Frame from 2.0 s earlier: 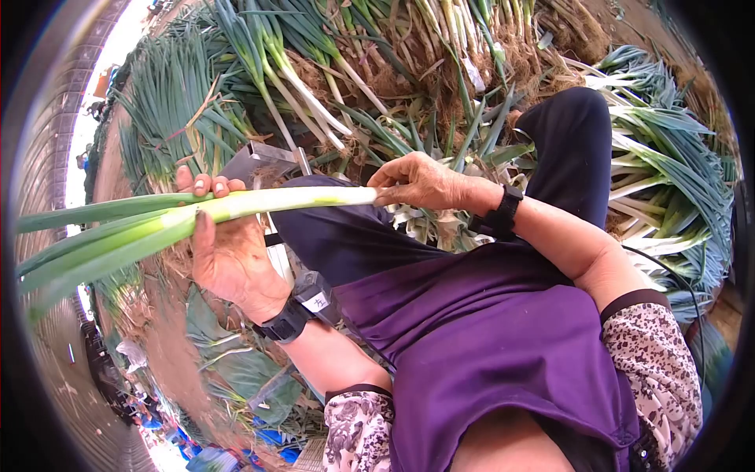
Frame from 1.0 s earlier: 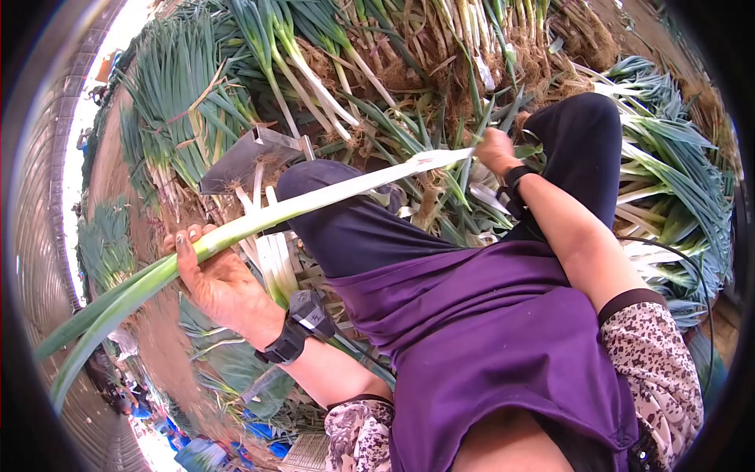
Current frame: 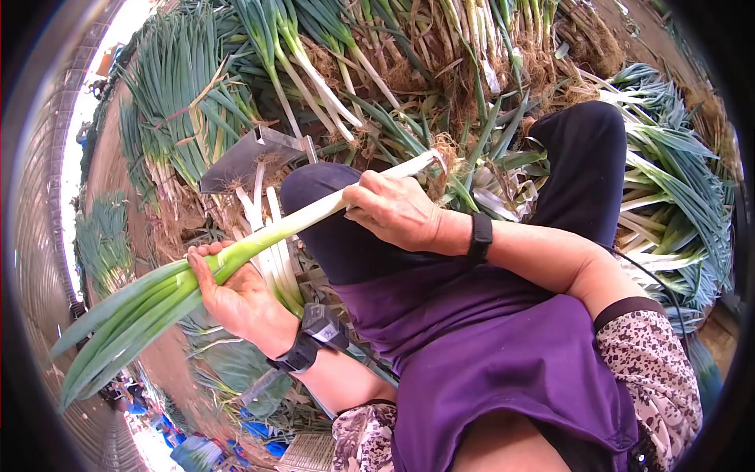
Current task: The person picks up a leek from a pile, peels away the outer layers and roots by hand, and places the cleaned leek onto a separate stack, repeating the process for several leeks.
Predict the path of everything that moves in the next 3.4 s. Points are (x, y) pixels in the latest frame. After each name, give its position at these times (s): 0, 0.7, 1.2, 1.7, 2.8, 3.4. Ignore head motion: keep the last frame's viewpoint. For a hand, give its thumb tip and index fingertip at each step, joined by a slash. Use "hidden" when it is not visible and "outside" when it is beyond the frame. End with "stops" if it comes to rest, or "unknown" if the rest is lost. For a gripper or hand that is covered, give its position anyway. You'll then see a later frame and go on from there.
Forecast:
long leek with white stalk: (271, 235) (270, 243) (280, 243) (289, 269) (284, 310) (286, 318)
left hand: (191, 256)/(195, 250) (190, 287)/(192, 280) (188, 285)/(193, 277) (166, 323)/(184, 296) (169, 386)/(165, 346) (181, 395)/(168, 359)
right hand: (356, 218)/(359, 200) (465, 146)/(465, 142) (406, 169)/(414, 164) (453, 139)/(474, 145) (448, 176)/(470, 176) (473, 176)/(481, 178)

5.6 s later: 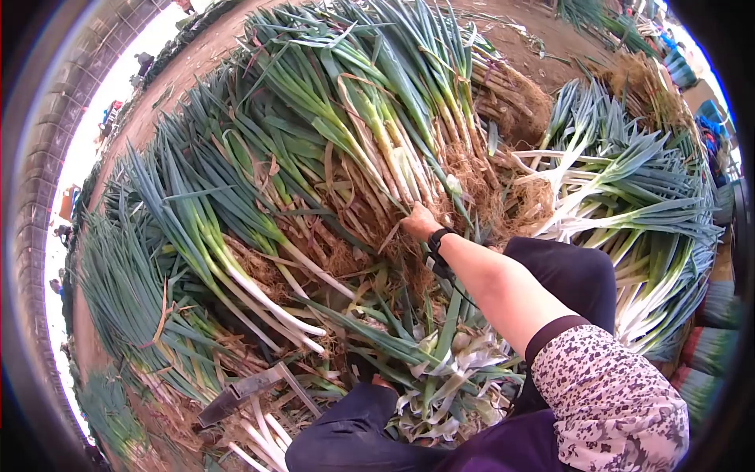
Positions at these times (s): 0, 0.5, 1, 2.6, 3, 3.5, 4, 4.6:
thick leek with muddy roots: (380, 136) (379, 128) (414, 175) (444, 291) (445, 284) (448, 295) stops

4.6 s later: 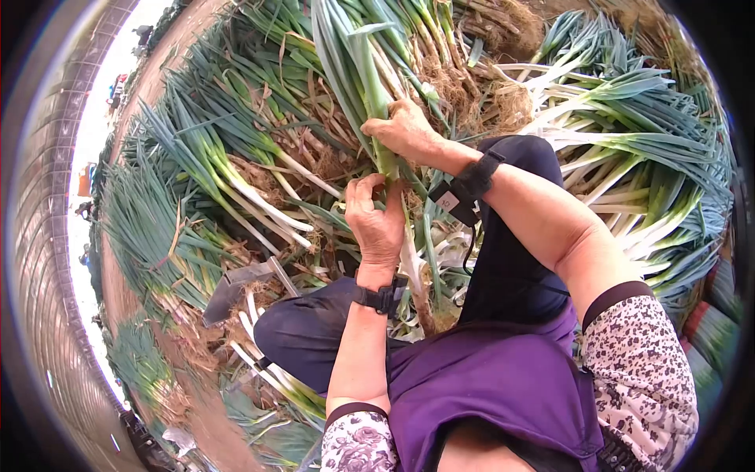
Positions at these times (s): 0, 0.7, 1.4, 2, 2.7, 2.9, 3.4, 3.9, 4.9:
thick leek with muddy roots: (387, 165) (380, 167) (381, 176) (339, 172) (394, 140) (377, 156) (378, 171) (373, 165) (374, 152)
left hand: (397, 183)/(381, 176) (377, 187)/(371, 195) (407, 233)/(386, 214) (358, 229)/(374, 223) (407, 282)/(399, 286) (373, 250)/(360, 242) (386, 190)/(374, 191) (352, 179)/(358, 181) (348, 181)/(348, 179)
right hand: (367, 127)/(383, 130) (360, 128)/(373, 131) (360, 133)/(359, 132) (374, 160)/(381, 152) (367, 104)/(366, 100) (360, 137)/(355, 110) (345, 152)/(361, 124) (341, 145)/(365, 119) (341, 123)/(365, 105)

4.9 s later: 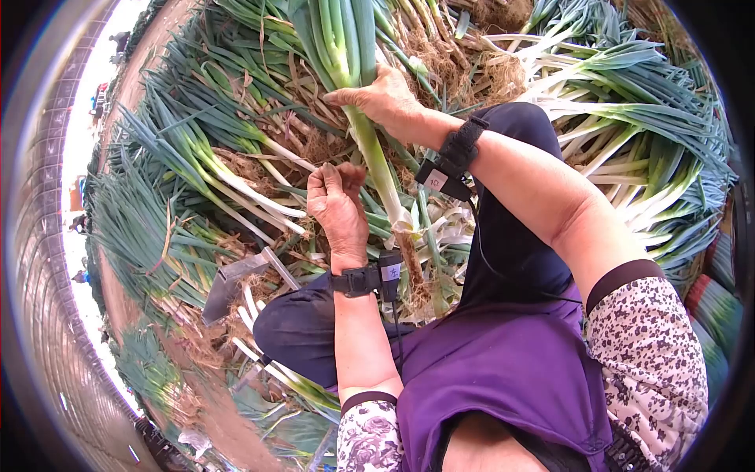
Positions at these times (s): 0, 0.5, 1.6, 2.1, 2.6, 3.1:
thick leek with muddy roots: (362, 127) (374, 126) (427, 91) (448, 114) (453, 113) (477, 121)
left hand: (336, 161)/(337, 159) (365, 151)/(364, 150) (449, 209)/(419, 174) (429, 178)/(447, 192) (416, 241)/(429, 232) (409, 305)/(418, 310)
right hand: (324, 100)/(349, 79) (341, 93)/(358, 73) (405, 24)/(422, 18) (420, 38)/(420, 45) (441, 17)/(436, 22) (477, 12)/(483, 23)

